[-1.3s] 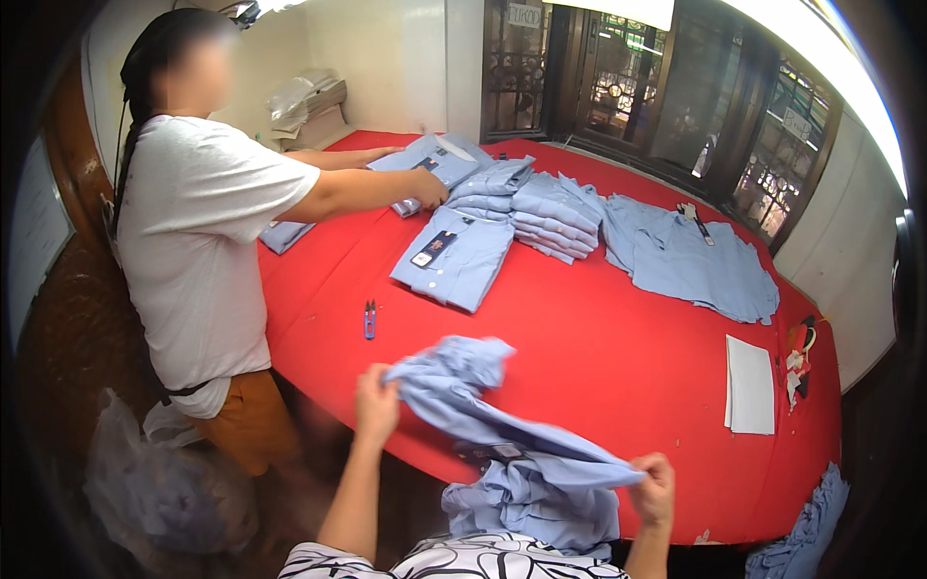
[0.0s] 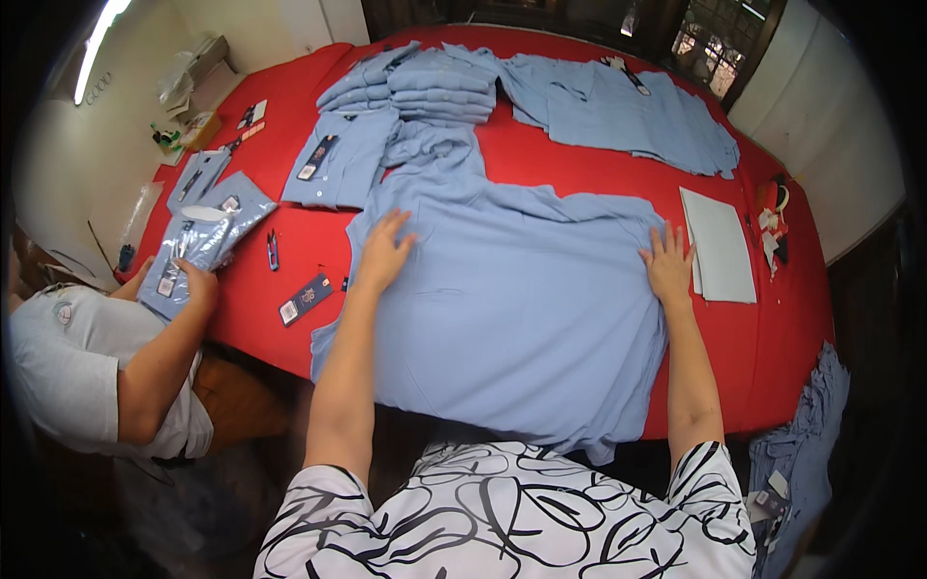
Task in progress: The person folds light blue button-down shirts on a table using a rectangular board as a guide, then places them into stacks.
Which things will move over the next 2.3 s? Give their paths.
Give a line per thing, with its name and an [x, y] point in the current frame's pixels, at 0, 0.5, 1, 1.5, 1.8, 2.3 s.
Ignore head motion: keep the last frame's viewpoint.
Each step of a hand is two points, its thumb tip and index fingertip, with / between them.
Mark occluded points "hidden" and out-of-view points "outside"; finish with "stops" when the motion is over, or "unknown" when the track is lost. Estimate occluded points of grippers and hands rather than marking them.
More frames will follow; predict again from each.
light blue button-down shirt: [500, 304] [504, 303] [508, 302] [516, 296] [535, 299] [535, 299]
left hand: [410, 239]/[402, 215] [313, 363]/[301, 357] [421, 233]/[412, 208] [435, 197]/[430, 168] [427, 195]/[423, 170] [430, 214]/[428, 190]
right hand: [645, 253]/[657, 232] [654, 417]/[667, 414] [630, 240]/[637, 223] [656, 210]/[676, 192] [694, 257]/[718, 257] [731, 262]/[727, 266]

